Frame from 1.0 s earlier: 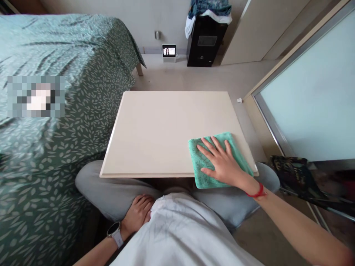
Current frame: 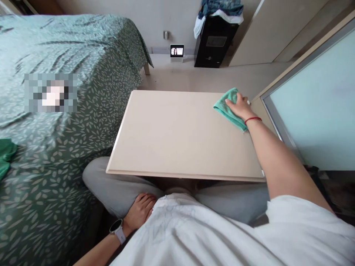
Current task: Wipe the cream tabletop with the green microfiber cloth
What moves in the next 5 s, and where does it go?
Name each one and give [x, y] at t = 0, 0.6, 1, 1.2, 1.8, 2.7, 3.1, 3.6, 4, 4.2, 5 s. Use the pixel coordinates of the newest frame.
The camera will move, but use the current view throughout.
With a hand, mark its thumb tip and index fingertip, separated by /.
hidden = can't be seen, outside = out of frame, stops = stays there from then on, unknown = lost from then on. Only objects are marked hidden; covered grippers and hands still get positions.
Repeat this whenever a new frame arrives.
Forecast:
green microfiber cloth: [231, 109] [245, 168] [235, 137] [228, 107] [184, 100] [132, 111] [125, 152] [133, 151] [150, 101] [151, 106] [161, 121]
right hand: [227, 100]/[236, 95] [244, 164]/[256, 149] [228, 124]/[237, 118] [222, 96]/[231, 92] [171, 90]/[176, 92] [113, 115]/[120, 115] [102, 164]/[109, 156] [122, 160]/[109, 158] [135, 99]/[139, 90] [134, 104]/[139, 93] [147, 125]/[140, 113]

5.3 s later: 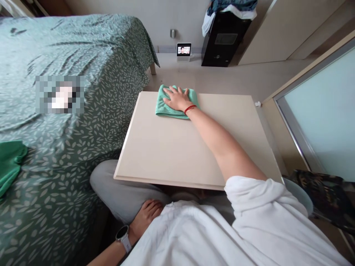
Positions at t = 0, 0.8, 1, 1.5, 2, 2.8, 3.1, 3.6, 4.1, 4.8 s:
green microfiber cloth: [177, 102] [184, 168] [188, 156] [190, 103] [193, 142] [198, 109] [200, 103] [207, 156] [217, 121] [224, 132]
right hand: [163, 99]/[163, 89] [174, 187]/[157, 174] [177, 165]/[162, 155] [178, 101]/[176, 90] [177, 143]/[172, 127] [185, 107]/[183, 95] [187, 99]/[188, 89] [185, 169]/[182, 140] [197, 120]/[199, 105] [204, 130]/[205, 114]

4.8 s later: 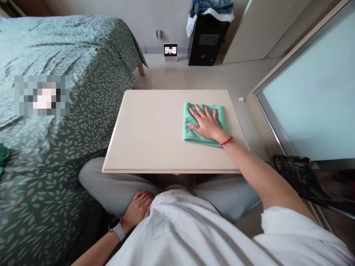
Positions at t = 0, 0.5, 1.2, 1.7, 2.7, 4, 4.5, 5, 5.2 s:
green microfiber cloth: [205, 124] [215, 145] [209, 102] [225, 162] [219, 102] [191, 159] [124, 159] [125, 119] [131, 107]
right hand: [187, 123]/[188, 109] [196, 146]/[193, 130] [194, 98]/[198, 88] [205, 166]/[201, 145] [209, 93]/[218, 88] [173, 173]/[168, 156] [111, 167]/[97, 166] [104, 123]/[114, 119] [103, 109]/[119, 106]

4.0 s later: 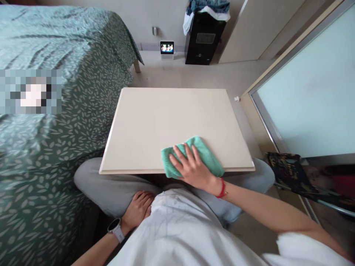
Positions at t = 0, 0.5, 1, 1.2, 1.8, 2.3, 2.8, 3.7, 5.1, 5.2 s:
green microfiber cloth: [191, 158] [122, 160] [123, 118] [128, 106] [185, 97] [218, 102] [224, 124] [225, 140] [202, 137] [201, 152]
right hand: [173, 173]/[168, 155] [109, 168]/[94, 167] [101, 123]/[111, 118] [99, 107]/[116, 105] [175, 86]/[178, 88] [216, 93]/[222, 89] [218, 114]/[223, 105] [209, 136]/[208, 122] [180, 143]/[181, 123] [181, 163]/[177, 139]

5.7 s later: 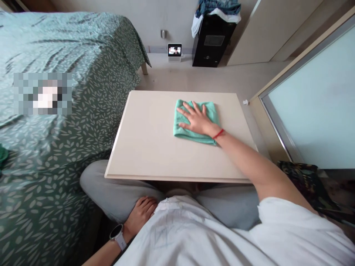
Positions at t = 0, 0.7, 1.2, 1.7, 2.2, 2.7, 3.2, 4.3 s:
green microfiber cloth: [196, 122] [190, 122] [181, 156] [170, 103] [170, 136] [160, 131] [155, 101] [142, 111]
right hand: [177, 124]/[176, 109] [172, 123]/[174, 107] [160, 166]/[154, 145] [155, 97]/[157, 87] [152, 144]/[149, 124] [143, 135]/[138, 120] [141, 98]/[143, 87] [127, 113]/[126, 100]

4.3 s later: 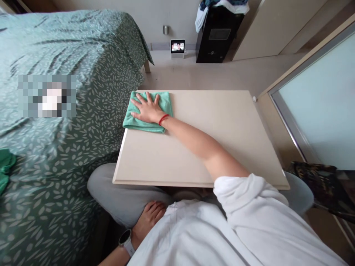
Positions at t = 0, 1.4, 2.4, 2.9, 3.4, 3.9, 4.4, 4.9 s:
green microfiber cloth: [148, 112] [134, 170] [148, 126] [156, 157] [163, 103] [162, 149] [172, 130] [182, 104]
right hand: [133, 114]/[131, 100] [130, 189]/[117, 198] [132, 133]/[127, 116] [146, 167]/[130, 160] [151, 99]/[150, 89] [146, 155]/[136, 140] [160, 136]/[148, 126] [168, 104]/[166, 91]

